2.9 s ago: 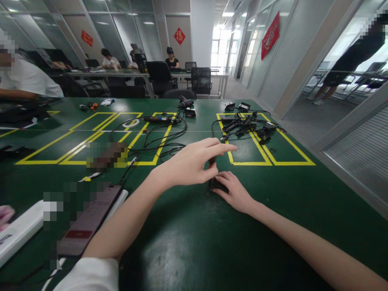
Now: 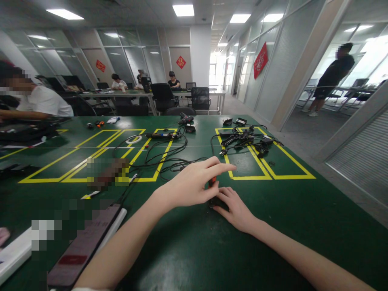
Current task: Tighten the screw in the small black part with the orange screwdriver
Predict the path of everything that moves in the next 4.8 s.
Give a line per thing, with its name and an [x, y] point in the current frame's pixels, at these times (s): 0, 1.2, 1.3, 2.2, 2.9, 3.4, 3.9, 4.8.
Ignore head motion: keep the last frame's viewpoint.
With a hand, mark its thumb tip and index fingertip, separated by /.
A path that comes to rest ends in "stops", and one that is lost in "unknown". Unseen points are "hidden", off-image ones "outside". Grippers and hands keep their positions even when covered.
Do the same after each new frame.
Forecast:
orange-handled screwdriver: [213, 183] [211, 185] [211, 185] [180, 197] [191, 196] stops
small black part with round metal end and shaft: [217, 202] [217, 203] [216, 203] [226, 192] [233, 194] [260, 190] [313, 190] [310, 190]
black plastic cover piece: hidden hidden hidden [219, 228] [219, 228] [219, 228] [219, 228] [269, 208]
left hand: [215, 181]/[236, 170] [215, 182]/[236, 171] [215, 182]/[236, 170] [192, 187]/[198, 181] [202, 181]/[200, 182] stops
right hand: [215, 206]/[211, 199] [215, 207]/[211, 198] [215, 207]/[211, 198] [220, 197]/[221, 193] [237, 195]/[238, 199] [259, 197]/[266, 190] [319, 192]/[324, 187] [274, 215]/[267, 202]

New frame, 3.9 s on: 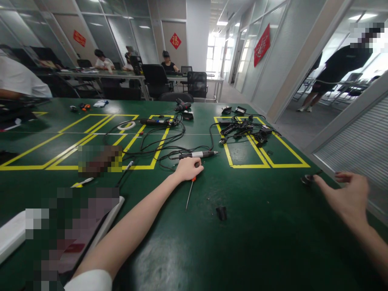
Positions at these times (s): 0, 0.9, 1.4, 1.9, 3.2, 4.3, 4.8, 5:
black plastic cover piece: [222, 213] [269, 194] [320, 192] [314, 188] hidden [322, 167] [324, 179] [323, 178]
right hand: [315, 180]/[319, 176] [272, 201]/[266, 189] [322, 195]/[323, 191] [234, 215]/[226, 202] [290, 182]/[284, 181] [322, 172]/[325, 166] [309, 178]/[314, 174] [308, 176]/[314, 175]

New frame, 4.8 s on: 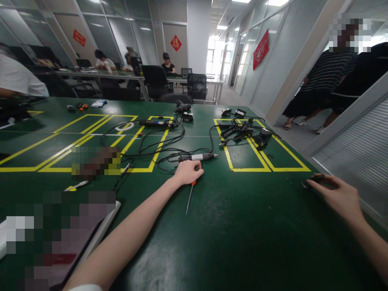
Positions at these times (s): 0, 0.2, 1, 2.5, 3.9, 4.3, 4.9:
orange-handled screwdriver: [193, 187] [193, 187] [193, 187] [193, 187] [193, 187] [193, 186] [197, 195]
right hand: [309, 182]/[314, 177] [309, 180]/[315, 178] [309, 184]/[311, 176] [293, 185]/[292, 184] [316, 183]/[315, 181] [315, 186]/[316, 184] [313, 187]/[312, 185]

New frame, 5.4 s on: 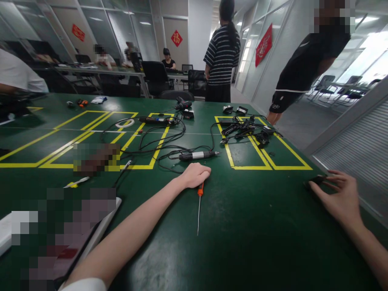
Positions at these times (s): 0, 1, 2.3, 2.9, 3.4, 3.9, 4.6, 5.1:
orange-handled screwdriver: [201, 196] [213, 192] stops
right hand: [310, 182]/[328, 173] [289, 178]/[287, 180] unknown

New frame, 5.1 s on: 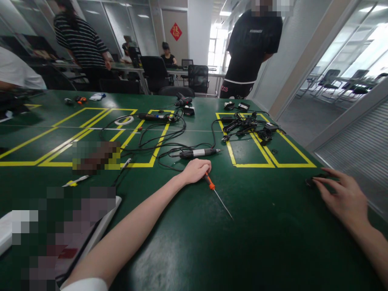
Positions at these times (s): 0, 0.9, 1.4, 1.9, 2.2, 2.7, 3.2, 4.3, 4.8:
orange-handled screwdriver: [214, 190] [215, 190] [205, 173] [233, 185] [236, 175] [229, 178] [230, 178] [238, 184] [238, 183]
small black part with round metal end and shaft: [313, 181] [318, 179] [239, 213] [218, 198] [218, 198] [216, 193] stops
left hand: [207, 166]/[208, 175] [207, 167]/[208, 175] [200, 147]/[201, 153] [229, 155]/[232, 159] [222, 156]/[232, 160] [213, 203]/[223, 196] [213, 206]/[215, 195] [214, 205]/[216, 194] [214, 203]/[217, 193]
right hand: [315, 183]/[314, 181] [312, 179]/[318, 178] [231, 224]/[226, 211] [237, 185]/[230, 172] [228, 180]/[228, 173] [227, 181]/[224, 174] [228, 183]/[226, 161] [238, 180]/[231, 166] [240, 179]/[232, 165]

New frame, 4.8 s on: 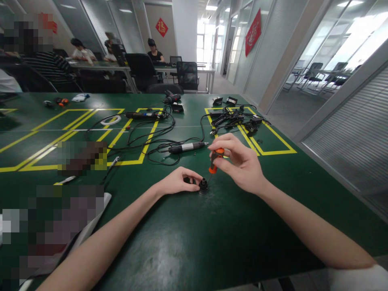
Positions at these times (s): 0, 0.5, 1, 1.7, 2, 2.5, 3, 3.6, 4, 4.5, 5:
left hand: [201, 191]/[205, 183] [201, 192]/[204, 183] [201, 193]/[204, 183] [202, 193]/[203, 186] [201, 194]/[208, 176] [200, 196]/[207, 181] [200, 195]/[206, 181] [201, 194]/[207, 183] [202, 196]/[205, 187] [202, 198]/[205, 185] [203, 199]/[205, 185]
right hand: [215, 162]/[208, 151] [218, 158]/[212, 150] [220, 155]/[209, 144] [222, 158]/[209, 153] [223, 155]/[206, 147] [218, 161]/[207, 149] [213, 168]/[206, 151] [216, 165]/[205, 144] [214, 165]/[203, 145] [210, 168]/[202, 143] [212, 169]/[201, 142]

